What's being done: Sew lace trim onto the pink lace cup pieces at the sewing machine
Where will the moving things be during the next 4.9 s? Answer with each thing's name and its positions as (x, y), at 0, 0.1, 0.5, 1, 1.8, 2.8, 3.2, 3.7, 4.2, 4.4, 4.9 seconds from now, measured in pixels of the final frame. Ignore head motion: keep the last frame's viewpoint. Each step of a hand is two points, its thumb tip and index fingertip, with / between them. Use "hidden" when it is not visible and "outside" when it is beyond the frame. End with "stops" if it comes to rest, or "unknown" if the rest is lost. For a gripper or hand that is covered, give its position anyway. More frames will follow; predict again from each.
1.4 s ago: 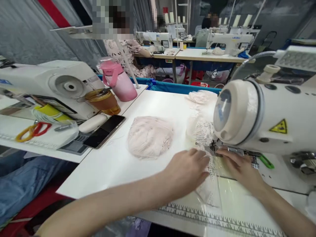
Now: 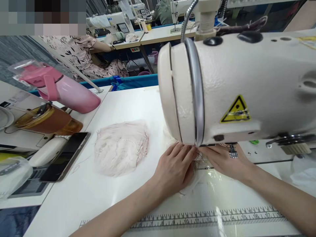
pink lace cup piece: (190, 160) (190, 160) (192, 160) (191, 158) (188, 154) (188, 150) (187, 148) (186, 147) (186, 146) (186, 145) (180, 139)
left hand: (192, 163)/(198, 150) (193, 163)/(198, 150) (192, 161)/(198, 150) (193, 160)/(198, 148) (195, 185)/(195, 168) (184, 157)/(189, 162) (188, 163)/(197, 149) (190, 163)/(198, 148) (195, 162)/(199, 146) (191, 159)/(199, 147) (183, 160)/(194, 150)
right hand: (210, 154)/(197, 147) (210, 152)/(198, 144) (206, 152)/(198, 149) (208, 156)/(195, 150) (215, 151)/(201, 153) (206, 154)/(198, 153) (207, 153)/(198, 157) (211, 152)/(202, 154) (209, 151)/(201, 154) (210, 151)/(201, 154) (206, 154)/(195, 155)

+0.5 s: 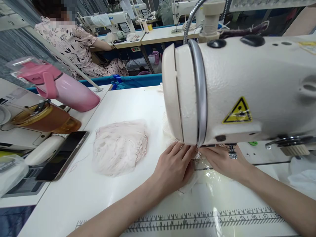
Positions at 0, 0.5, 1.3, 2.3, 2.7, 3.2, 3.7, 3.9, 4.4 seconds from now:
pink lace cup piece: (191, 160) (190, 159) (188, 154) (187, 150) (186, 149) (186, 148) (185, 147) (186, 146) (180, 140)
left hand: (192, 161)/(197, 150) (193, 161)/(197, 149) (195, 186)/(195, 168) (184, 157)/(189, 162) (187, 164)/(196, 150) (190, 163)/(197, 149) (194, 162)/(198, 146) (191, 160)/(198, 147) (183, 160)/(194, 150)
right hand: (206, 152)/(198, 149) (207, 156)/(194, 150) (214, 152)/(201, 153) (205, 155)/(197, 153) (207, 153)/(198, 157) (210, 153)/(202, 155) (209, 152)/(201, 155) (210, 151)/(201, 154) (205, 155)/(194, 155)

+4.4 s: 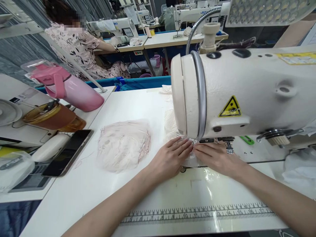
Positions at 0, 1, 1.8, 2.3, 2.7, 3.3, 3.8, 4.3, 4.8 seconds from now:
left hand: (183, 157)/(194, 148) (189, 158)/(192, 145) (190, 157)/(193, 145) (189, 154)/(191, 153) (186, 155)/(191, 145) (190, 159)/(185, 164) (189, 162)/(189, 164) (183, 160)/(192, 145) (183, 160)/(192, 145)
right hand: (205, 153)/(194, 153) (205, 150)/(198, 151) (205, 149)/(197, 147) (205, 150)/(195, 149) (201, 154)/(194, 155) (198, 162)/(196, 166) (198, 163)/(194, 167) (200, 162)/(192, 167) (199, 161)/(193, 166)

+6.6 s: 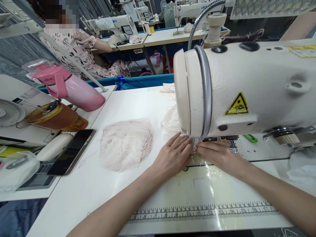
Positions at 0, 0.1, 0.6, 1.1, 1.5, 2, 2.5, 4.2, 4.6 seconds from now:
pink lace cup piece: (126, 144) (126, 144) (126, 144) (126, 144) (126, 144) (126, 144) (126, 144) (127, 147) (27, 149)
left hand: (190, 151)/(192, 150) (189, 151)/(192, 150) (191, 152)/(195, 144) (191, 150)/(195, 142) (190, 151)/(198, 143) (191, 150)/(196, 142) (192, 150)/(195, 142) (117, 151)/(122, 153) outside
right hand: (205, 151)/(196, 152) (205, 151)/(196, 151) (206, 144)/(198, 147) (208, 148)/(198, 144) (206, 145)/(201, 141) (203, 150)/(199, 143) (202, 152)/(198, 141) unknown

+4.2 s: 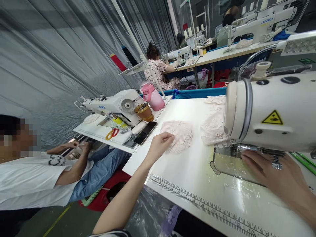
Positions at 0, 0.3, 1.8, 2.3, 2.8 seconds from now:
pink lace cup piece: (177, 136) (144, 122) (226, 174) (224, 165) (223, 164)
left hand: (173, 136)/(173, 139) (134, 114)/(135, 115) (236, 166)/(239, 154) (243, 193)/(240, 175) (243, 196)/(239, 177)

